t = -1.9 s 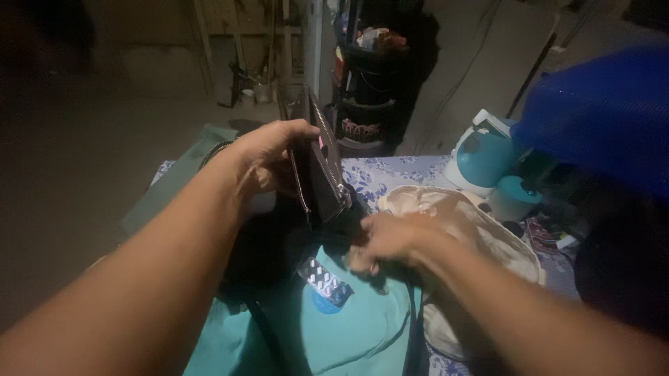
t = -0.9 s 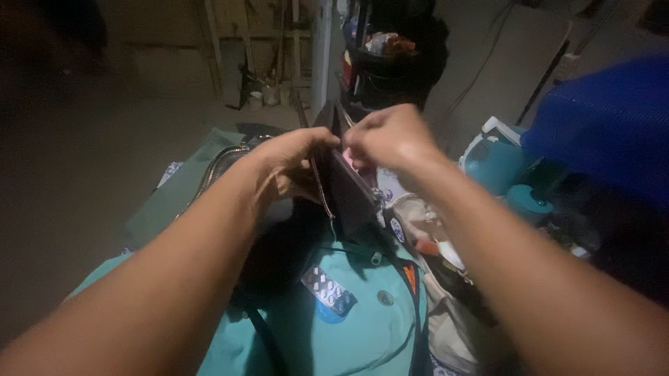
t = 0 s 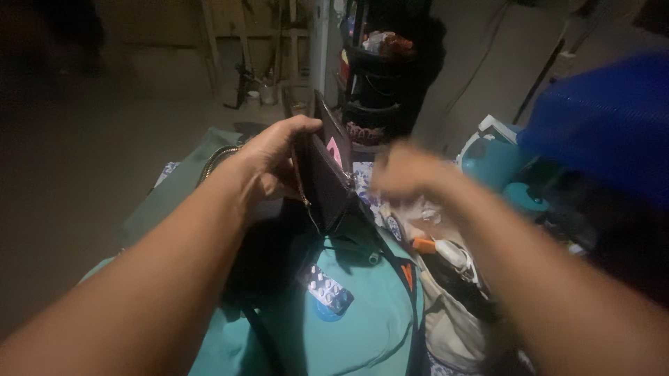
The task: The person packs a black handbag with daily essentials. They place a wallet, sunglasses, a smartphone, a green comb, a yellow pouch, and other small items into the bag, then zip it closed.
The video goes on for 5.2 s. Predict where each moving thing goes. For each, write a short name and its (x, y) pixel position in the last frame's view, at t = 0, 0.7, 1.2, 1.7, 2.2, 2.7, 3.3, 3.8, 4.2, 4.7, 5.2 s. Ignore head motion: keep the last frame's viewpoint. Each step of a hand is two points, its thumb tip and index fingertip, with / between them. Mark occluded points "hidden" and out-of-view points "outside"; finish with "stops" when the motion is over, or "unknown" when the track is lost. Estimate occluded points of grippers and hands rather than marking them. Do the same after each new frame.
dark brown leather wallet: (326, 172) (317, 158) (304, 163) (321, 168) (348, 181) (340, 178) (342, 176) (325, 168) (343, 142) (377, 94) (368, 70)
black handbag with gold zippers: (261, 230) (261, 230) (261, 230) (261, 230) (261, 230) (261, 230) (261, 230) (231, 218) (251, 222) (251, 180) (273, 187)
left hand: (315, 124)/(314, 145) (302, 100)/(325, 130) (286, 92)/(323, 133) (329, 96)/(345, 140) (346, 107)/(362, 146) (302, 96)/(344, 132) (334, 158)/(313, 134) (228, 211)/(204, 192) (227, 182)/(219, 184) (265, 138)/(289, 112) (298, 175)/(303, 160)
right hand: (374, 189)/(388, 196) (337, 169)/(348, 157) (330, 165)/(321, 151) (354, 100)/(352, 95) (370, 106)/(351, 124) (391, 127)/(365, 134) (348, 124)/(337, 128) (330, 133)/(324, 131) (356, 111)/(349, 109) (406, 56)/(391, 54) (381, 38)/(383, 33)

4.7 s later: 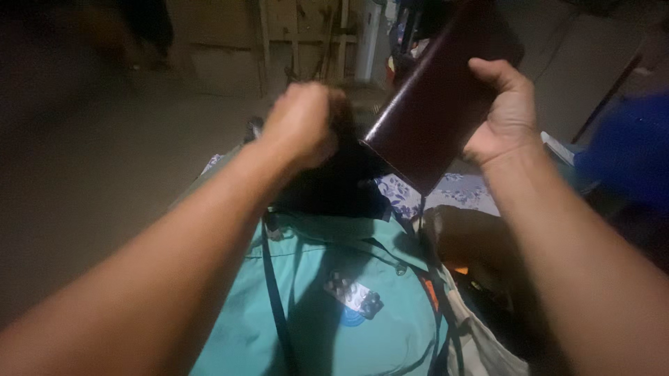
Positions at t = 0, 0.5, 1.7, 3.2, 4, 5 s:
dark brown leather wallet: (439, 99) (434, 74) (319, 154) (305, 159) (305, 168) (314, 168)
black handbag with gold zippers: (324, 175) (341, 185) (320, 189) (336, 182) (339, 186) (345, 190)
left hand: (320, 135)/(345, 112) (348, 175)/(353, 160) (280, 166)/(285, 150) (287, 152)/(290, 149) (288, 151)/(285, 146) (299, 148)/(293, 146)
right hand: (477, 61)/(459, 59) (453, 41)/(456, 37) (359, 160)/(328, 134) (316, 174)/(307, 156) (325, 173)/(321, 168) (329, 176)/(318, 168)

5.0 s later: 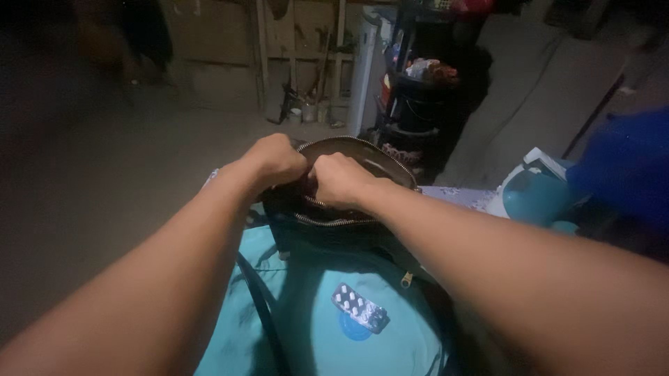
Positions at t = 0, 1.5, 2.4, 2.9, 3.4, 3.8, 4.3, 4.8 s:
black handbag with gold zippers: (343, 207) (342, 203) (341, 193) (340, 190) (338, 187) (336, 186) (330, 174) (336, 184)
orange comb: hidden hidden (461, 149) (386, 169) (380, 166) (339, 202) hidden hidden
left hand: (295, 165)/(289, 162) (336, 214)/(336, 198) (328, 160)/(325, 156) (328, 155)/(326, 152) (330, 149)/(324, 145) (329, 147)/(324, 142) (320, 129)/(313, 127) (320, 146)/(314, 142)
right hand: (325, 192)/(314, 184) (437, 276)/(435, 243) (464, 148)/(486, 126) (397, 169)/(387, 162) (395, 168)/(387, 157) (345, 207)/(344, 191) (381, 123)/(382, 141) (457, 310)/(478, 311)

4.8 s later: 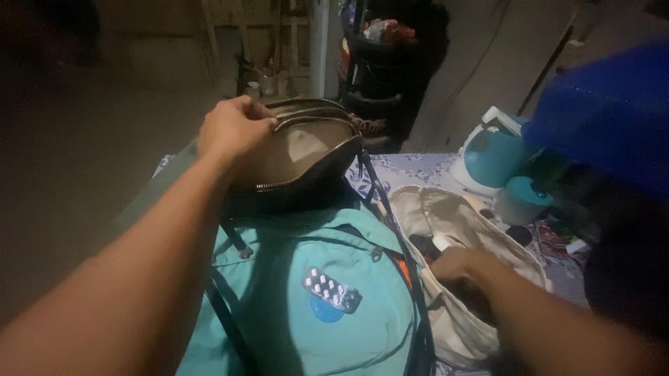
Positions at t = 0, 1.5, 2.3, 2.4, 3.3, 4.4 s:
black handbag with gold zippers: (295, 162) (283, 168) (285, 168) (287, 173) (280, 147) (287, 156)
black smartphone: hidden hidden hidden hidden (316, 174) (271, 240)
white paper slips: hidden hidden (448, 292) (452, 293) (395, 195) (332, 268)
left hand: (272, 123)/(266, 118) (262, 131)/(258, 129) (275, 127)/(257, 118) (293, 154)/(272, 135) (260, 87)/(261, 105) (277, 126)/(268, 120)
right hand: (426, 274)/(446, 272) (409, 250)/(434, 258) (427, 251)/(449, 253) (428, 239)/(448, 241) (363, 162)/(358, 151) (433, 247)/(443, 232)

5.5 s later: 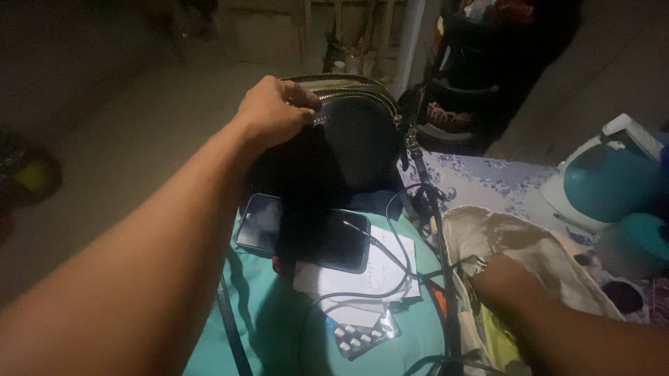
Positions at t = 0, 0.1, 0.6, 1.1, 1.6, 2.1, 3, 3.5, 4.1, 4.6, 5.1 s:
black handbag with gold zippers: (329, 141) (328, 143) (326, 141) (325, 142) (334, 138) (335, 140) (339, 138) (346, 139) stops
white-framed sunglasses: hidden hidden hidden hidden hidden (560, 224) (319, 207) (354, 212) stops
white rounded case: hidden hidden hidden hidden hidden (521, 183) (309, 188) (328, 196) stops
gray wristwatch: hidden hidden hidden hidden hidden hidden hidden hidden (420, 196) (390, 266) (397, 288)
left hand: (309, 115)/(314, 102) (307, 116)/(313, 104) (307, 120)/(315, 105) (309, 117)/(313, 103) (314, 118)/(317, 98) (319, 99)/(320, 94) (315, 59)/(324, 83) (332, 85)/(323, 93) (335, 98)/(331, 94) (330, 103)/(332, 93) (329, 108)/(329, 98)
right hand: (478, 295)/(489, 282) (482, 295)/(494, 282) (472, 293)/(485, 283) (465, 286)/(470, 262) (456, 272)/(468, 245) (469, 182)/(459, 162) (341, 226)/(323, 152) (513, 293)/(517, 294) (437, 209)/(444, 191) (411, 228)/(413, 223) (517, 298)/(521, 306)

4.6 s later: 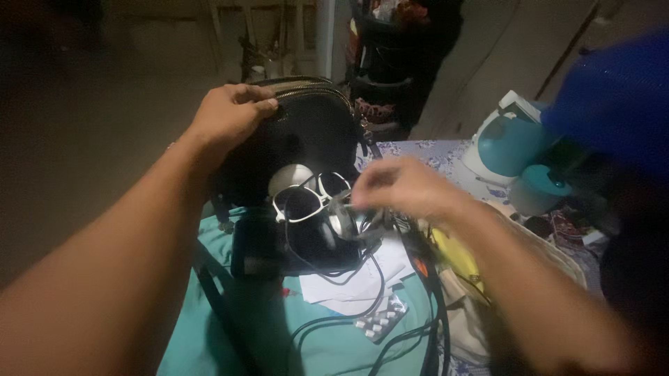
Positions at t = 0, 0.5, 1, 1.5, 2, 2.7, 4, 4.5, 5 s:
black handbag with gold zippers: (291, 139) (292, 139) (289, 135) (293, 133) (296, 143) (297, 138) (292, 123) stops
gray wristwatch: (355, 219) (363, 235) stops
magenta purse: hidden hidden (466, 261) (515, 195) (308, 295) (318, 349) stops
green leaf-print pouch: hidden hidden (455, 217) (517, 213) (323, 268) (314, 272) stops
black charger with cable: hidden hidden hidden hidden hidden (447, 244) (417, 101) (328, 210) (335, 221)
small flat yellow-edged item: hidden hidden hidden hidden hidden hidden (377, 60) (300, 192) (297, 196)
left hand: (273, 103)/(272, 94) (272, 108)/(270, 99) (270, 105)/(268, 95) (274, 103)/(273, 93) (275, 105)/(277, 97) (274, 108)/(276, 97) (336, 142)/(349, 148) (332, 173)/(316, 168) (328, 170)/(312, 186)
right hand: (363, 207)/(364, 203) (455, 255)/(459, 262) (487, 243)/(494, 241) (517, 157)/(518, 159) (299, 265)/(276, 238) (434, 219)/(434, 229) (382, 62)/(382, 43) (305, 197)/(311, 178) (445, 239)/(444, 247)

